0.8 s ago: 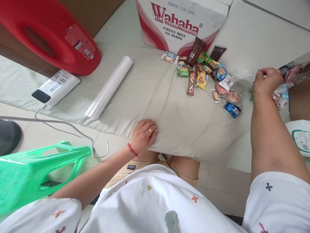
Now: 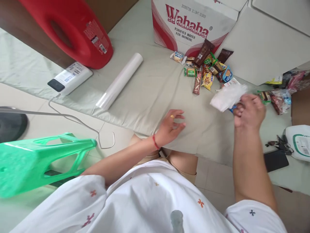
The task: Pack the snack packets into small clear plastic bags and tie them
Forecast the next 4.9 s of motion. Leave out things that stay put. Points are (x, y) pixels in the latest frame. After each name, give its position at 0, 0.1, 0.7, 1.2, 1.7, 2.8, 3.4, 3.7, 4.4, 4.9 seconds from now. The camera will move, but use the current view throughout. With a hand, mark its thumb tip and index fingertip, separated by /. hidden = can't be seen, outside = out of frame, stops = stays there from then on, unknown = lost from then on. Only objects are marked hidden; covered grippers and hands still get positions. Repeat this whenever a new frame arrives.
clear plastic wrap sheet: (230, 97) (218, 105) (234, 120) (221, 123) (195, 131) (198, 131) (185, 145) (170, 156) (166, 155) (177, 143)
folded clear plastic wrap: hidden hidden (210, 93) (220, 84) stops
left hand: (187, 124)/(185, 113) (199, 124)/(192, 106) (215, 84)/(213, 87) (206, 117)/(197, 128) (197, 131)/(186, 129) (188, 131)/(185, 131) (180, 133)/(170, 135) (170, 141)/(168, 141) (169, 147)/(164, 144) (155, 130)/(159, 134)
right hand: (243, 95)/(248, 97) (228, 101)/(233, 106) (238, 122)/(239, 130) (220, 130)/(220, 132) (209, 138)/(207, 132) (208, 139)/(207, 140) (205, 156)/(206, 151) (179, 152)/(176, 146) (177, 150)/(176, 146) (192, 141)/(194, 140)

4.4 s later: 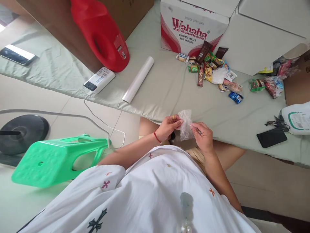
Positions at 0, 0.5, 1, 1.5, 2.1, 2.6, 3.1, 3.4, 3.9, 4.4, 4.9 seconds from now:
clear plastic wrap sheet: (186, 125) (194, 118) (197, 118) (201, 118) (191, 115) (202, 108) (192, 112) (190, 114) (197, 115) (206, 116) (206, 118)
left hand: (186, 122)/(180, 124) (174, 111)/(174, 118) (187, 113)/(179, 120) (178, 109)/(172, 112) (176, 105)/(178, 105) (199, 121)/(195, 120) (200, 117)/(193, 115) (192, 110)/(191, 114) (191, 110)/(193, 115) (188, 107)/(190, 114) (186, 107)/(189, 113)
right hand: (191, 127)/(189, 126) (202, 119)/(203, 121) (211, 117)/(210, 119) (225, 126)/(231, 125) (195, 116)/(194, 117) (202, 118)/(200, 118) (196, 120)/(192, 118) (193, 121)/(191, 116) (201, 114)/(200, 114) (190, 116)/(189, 113) (190, 116)/(190, 115)

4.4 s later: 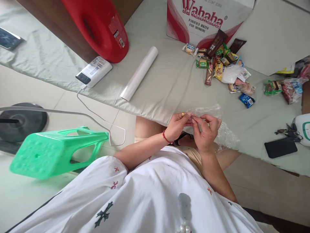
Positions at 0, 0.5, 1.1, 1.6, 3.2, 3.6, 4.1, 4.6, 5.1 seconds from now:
clear plastic wrap sheet: (213, 123) (213, 126) (197, 120) (198, 111) (203, 114) (204, 112) (201, 109) (199, 106) (198, 108)
left hand: (194, 112)/(195, 118) (192, 111)/(194, 117) (179, 94)/(179, 103) (188, 83)/(183, 78) (183, 125)/(193, 102) (179, 126)/(193, 103) (179, 125)/(192, 101) (181, 89)/(183, 88) (189, 83)/(186, 82)
right hand: (195, 120)/(194, 117) (194, 120)/(194, 119) (228, 113)/(227, 118) (222, 92)/(222, 93) (221, 114)/(224, 121) (225, 116)/(230, 118) (206, 118)/(204, 113) (167, 139)/(166, 124) (163, 140)/(166, 125)

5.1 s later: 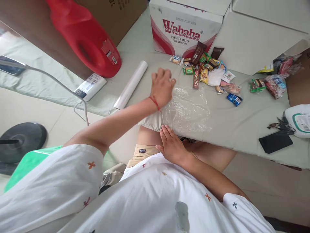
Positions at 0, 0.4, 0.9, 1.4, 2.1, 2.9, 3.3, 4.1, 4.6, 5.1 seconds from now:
clear plastic wrap sheet: (188, 110) (189, 115) (186, 116) stops
dark brown snack packet: (199, 53) (199, 53) (199, 53) (199, 53) (189, 89) (180, 106) (180, 106) (180, 106) hidden hidden
red-brown snack bar: (196, 78) (196, 78) (196, 78) (199, 72) (195, 89) (184, 109) stops
dark brown snack packet: (217, 53) (217, 53) (217, 53) (217, 53) (217, 53) (217, 53) (217, 52) (222, 42) (182, 101) (182, 107)
left hand: (176, 88)/(174, 88) (186, 103)/(185, 97) (177, 102)/(178, 94) (177, 102)/(178, 94) (176, 102)/(179, 94) (176, 101)/(179, 95) (176, 100)/(178, 95) (176, 100)/(178, 94) (170, 95)/(164, 88) (174, 95)/(174, 96)
right hand: (157, 145)/(159, 130) (156, 145)/(156, 131) (201, 101)/(201, 103) (197, 74)/(200, 76) (186, 92)/(192, 94) (202, 91)/(206, 90) (218, 52)/(223, 54) (233, 39)/(235, 45) (185, 91)/(188, 94) (184, 97)/(186, 96)

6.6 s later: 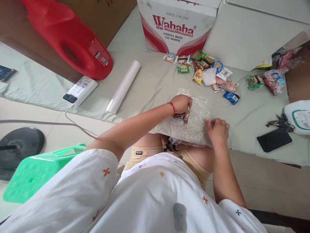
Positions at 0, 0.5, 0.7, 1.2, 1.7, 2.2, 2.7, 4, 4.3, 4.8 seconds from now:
clear plastic wrap sheet: (191, 119) (181, 119) (181, 110) (179, 107) (182, 112) (179, 108) (181, 112) (181, 112) (183, 119) (181, 114)
red-brown snack bar: (186, 115) (186, 106) (185, 101) (183, 103) (185, 112) (183, 107) (185, 107) (183, 109) stops
dark brown snack packet: (180, 115) (179, 113) (178, 107) (177, 105) (180, 112) (178, 107) (178, 110) (178, 110) stops
left hand: (185, 107)/(190, 108) (186, 104)/(188, 100) (181, 93)/(184, 90) (186, 92)/(177, 93) (182, 100)/(182, 102) (174, 85)/(170, 94) (184, 92)/(182, 97) (179, 107)/(183, 106) stops

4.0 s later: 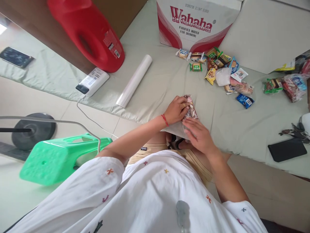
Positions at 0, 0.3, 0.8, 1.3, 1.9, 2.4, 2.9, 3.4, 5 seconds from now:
clear plastic wrap sheet: (190, 112) (191, 119) (190, 114) (189, 111) (190, 109) (191, 113) (194, 117) (195, 117) (200, 109)
dark brown snack packet: (188, 110) (188, 112) (188, 112) (188, 112) (189, 110) (190, 113) (193, 117) (194, 117) (201, 109)
left hand: (188, 107)/(192, 105) (187, 108)/(191, 105) (187, 108)/(191, 107) (187, 108)/(189, 98) (186, 102)/(185, 97) (190, 100)/(188, 106) (194, 102)/(187, 111) (194, 98)/(191, 109) (200, 108)/(198, 101)
right hand: (190, 128)/(183, 122) (204, 130)/(202, 119) (193, 123)/(187, 122) (188, 103)/(189, 105) (187, 100)/(191, 97) (205, 100)/(196, 104) (203, 113)/(202, 112) (203, 112)/(202, 114) (199, 114)/(199, 113)

